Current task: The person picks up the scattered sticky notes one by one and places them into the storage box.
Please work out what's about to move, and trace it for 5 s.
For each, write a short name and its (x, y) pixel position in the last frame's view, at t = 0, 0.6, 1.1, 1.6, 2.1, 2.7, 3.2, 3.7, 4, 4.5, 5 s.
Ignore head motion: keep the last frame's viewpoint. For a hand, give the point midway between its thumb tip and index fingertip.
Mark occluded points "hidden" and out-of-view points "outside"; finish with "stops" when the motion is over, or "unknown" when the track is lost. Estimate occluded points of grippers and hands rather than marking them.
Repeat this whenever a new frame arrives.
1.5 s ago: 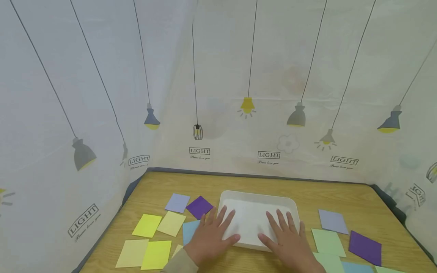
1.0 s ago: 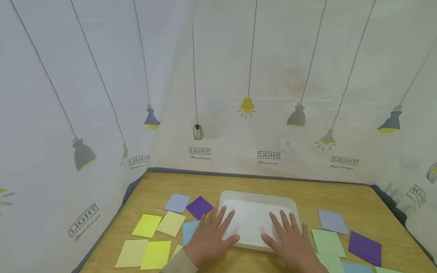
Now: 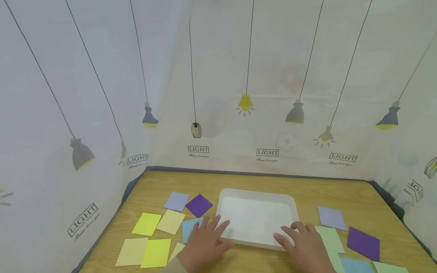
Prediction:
white storage tray: (257, 218) (257, 218) (256, 222) (255, 227) stops
light green sticky note: (333, 262) (333, 262) (333, 262) (333, 262) (333, 262) (333, 262) (333, 262) (333, 262) (333, 262) (324, 260) (323, 260)
left hand: (232, 226) (224, 235) (221, 241) (219, 248) stops
right hand: (275, 228) (285, 246) (287, 249) (287, 256) (286, 255) (312, 238) (317, 250) (317, 250) (317, 250) (318, 247) (318, 246)

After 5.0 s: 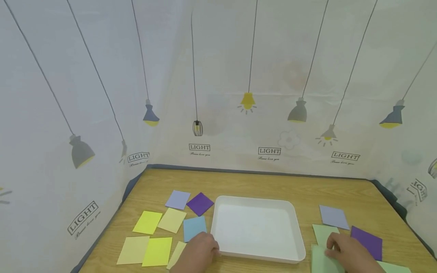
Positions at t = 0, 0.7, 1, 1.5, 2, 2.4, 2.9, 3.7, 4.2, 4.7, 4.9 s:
light green sticky note: (327, 260) (321, 243) (321, 239) (309, 232) (297, 233) (293, 235) (289, 236) (285, 245) stops
right hand: (320, 245) (316, 231) (316, 226) (307, 220) (294, 221) (289, 224) (285, 225) (281, 230) (280, 230) (277, 233) (277, 233)

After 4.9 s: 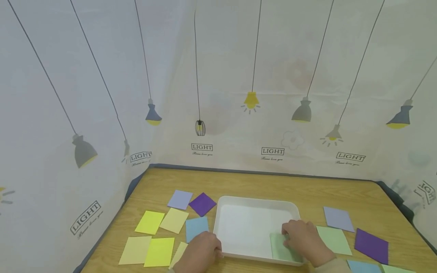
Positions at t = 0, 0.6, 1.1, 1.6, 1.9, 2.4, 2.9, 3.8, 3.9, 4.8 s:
right hand: (280, 235) (283, 227) (298, 220) (312, 225) (317, 227) (318, 227) (318, 228) (318, 228) (318, 228) (317, 221)

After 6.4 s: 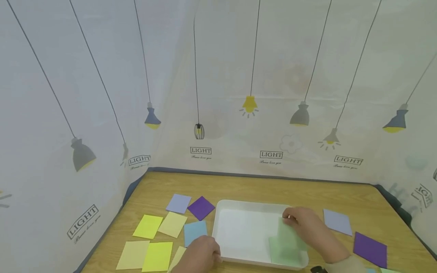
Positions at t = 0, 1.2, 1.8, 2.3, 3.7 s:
light green sticky note: (292, 234) (285, 249) stops
right hand: (281, 217) (274, 231) (274, 236) (274, 237) (291, 220)

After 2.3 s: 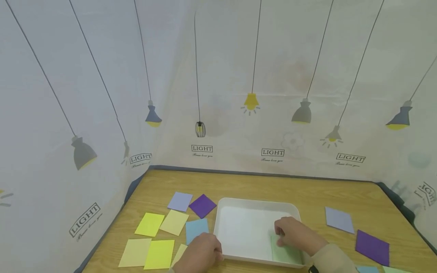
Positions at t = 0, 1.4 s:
right hand: (275, 235) (292, 219)

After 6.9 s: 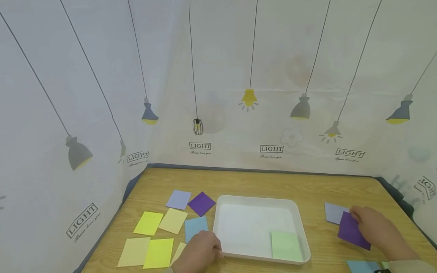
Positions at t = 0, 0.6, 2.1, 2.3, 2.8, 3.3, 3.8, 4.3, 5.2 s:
dark purple sticky note: hidden (331, 218) (285, 214) (285, 215) (283, 218) stops

